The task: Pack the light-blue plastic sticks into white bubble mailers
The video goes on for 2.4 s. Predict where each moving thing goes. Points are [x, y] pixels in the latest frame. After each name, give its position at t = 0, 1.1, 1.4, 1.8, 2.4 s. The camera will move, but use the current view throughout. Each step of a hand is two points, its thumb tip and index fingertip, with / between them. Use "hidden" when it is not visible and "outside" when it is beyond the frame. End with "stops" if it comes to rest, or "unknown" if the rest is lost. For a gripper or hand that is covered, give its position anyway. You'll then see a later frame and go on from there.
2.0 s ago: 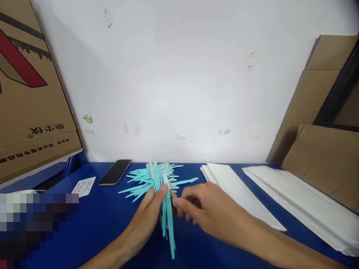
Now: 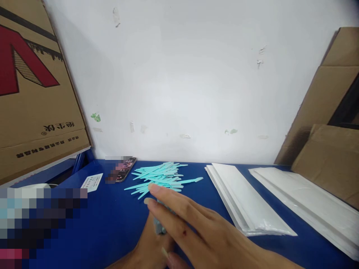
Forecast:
bundle of light-blue plastic sticks: [159, 226] [174, 203] [167, 192] stops
white bubble mailer: [309, 205] [309, 205] [309, 205] [304, 207] [301, 209]
right hand: [175, 240]/[148, 206] [193, 191]/[181, 169] [264, 154]/[269, 156] unknown

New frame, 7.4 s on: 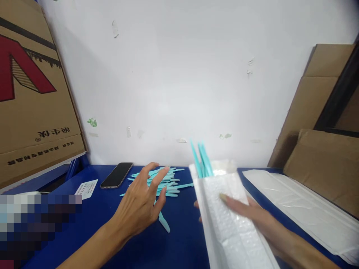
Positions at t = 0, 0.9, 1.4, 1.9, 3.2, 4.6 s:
white bubble mailer: [233, 228] [195, 234] [195, 237] [195, 239] [194, 245] [255, 199]
left hand: [162, 188]/[168, 169] [186, 215]/[189, 202] [182, 209]/[184, 196] [180, 200]/[184, 196] [184, 207]/[185, 212] [183, 212]/[189, 225]
right hand: [220, 197]/[200, 199] [203, 206]/[191, 199] [208, 196]/[218, 219] [209, 202]/[201, 196] [209, 220]/[198, 213] [215, 156]/[214, 155]

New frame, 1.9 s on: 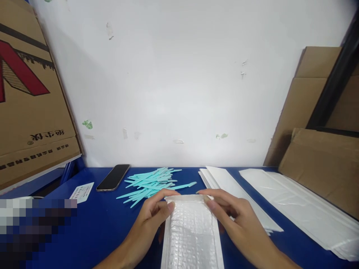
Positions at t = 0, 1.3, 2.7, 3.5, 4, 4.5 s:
white bubble mailer: [192, 239] [191, 245] [251, 198] [248, 199] stops
left hand: [177, 200]/[181, 197] [181, 208]/[182, 212] [180, 213]/[185, 225] [183, 221]/[187, 232] stops
right hand: [205, 201]/[198, 196] [205, 220]/[195, 214] [212, 156]/[211, 154] [213, 170]/[215, 166] [213, 171]/[216, 167] [210, 171]/[218, 169]

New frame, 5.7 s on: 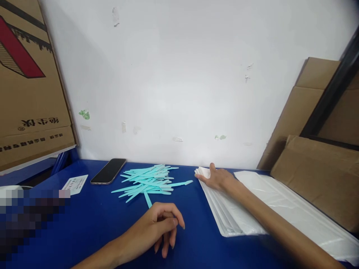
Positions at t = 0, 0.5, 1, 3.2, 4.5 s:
white bubble mailer: hidden [235, 203] [227, 188] [225, 185] [225, 185]
stack of white bubble mailers: hidden [226, 202] [219, 190] stops
left hand: [182, 219]/[184, 228] [181, 218]/[184, 228] [182, 219]/[183, 229] [151, 192]/[159, 179] [141, 191]/[148, 181]

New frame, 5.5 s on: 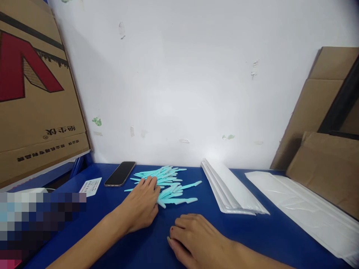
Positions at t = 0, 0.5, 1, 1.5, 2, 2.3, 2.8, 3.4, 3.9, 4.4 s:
bundle of light-blue plastic sticks: [165, 196] [166, 201] [168, 202] [165, 198] [163, 190] [156, 183] [149, 185] [157, 191] [175, 199] [179, 225]
light-blue plastic stick: hidden hidden hidden hidden [174, 206] [176, 200] [170, 192] [181, 191] hidden hidden
left hand: [156, 202]/[158, 195] [157, 207]/[158, 201] [160, 207]/[161, 204] [155, 201]/[157, 204] [154, 199]/[152, 202] [153, 194]/[150, 190] [154, 188]/[148, 190] [170, 183]/[165, 198] [187, 208]/[176, 215] [201, 228]/[180, 239]
right hand: [172, 241]/[178, 248] [172, 242]/[179, 249] [172, 243]/[178, 248] [172, 242]/[177, 247] [172, 242]/[176, 247] [173, 239]/[178, 246] [178, 195]/[178, 194] [187, 179]/[191, 187] [186, 180]/[190, 163] [175, 221]/[170, 180]

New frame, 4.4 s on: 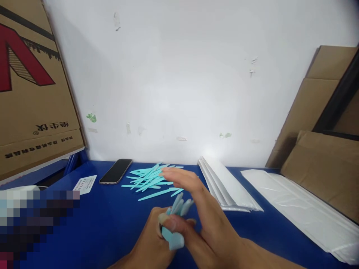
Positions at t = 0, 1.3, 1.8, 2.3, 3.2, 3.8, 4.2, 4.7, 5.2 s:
bundle of light-blue plastic sticks: [173, 223] [159, 210] [164, 203] [165, 201] [173, 219] [167, 214] [157, 205] [171, 218] [170, 216]
small bunch of light-blue plastic sticks: hidden hidden hidden hidden hidden [187, 210] [198, 209] [203, 220] [203, 221]
right hand: [169, 219]/[164, 177] [154, 222]/[144, 192] [162, 209]/[150, 183] [171, 192]/[172, 164] [184, 193]/[179, 208] [188, 190]/[183, 195] [197, 185]/[193, 188] [188, 191]/[186, 200] [188, 193]/[188, 206]

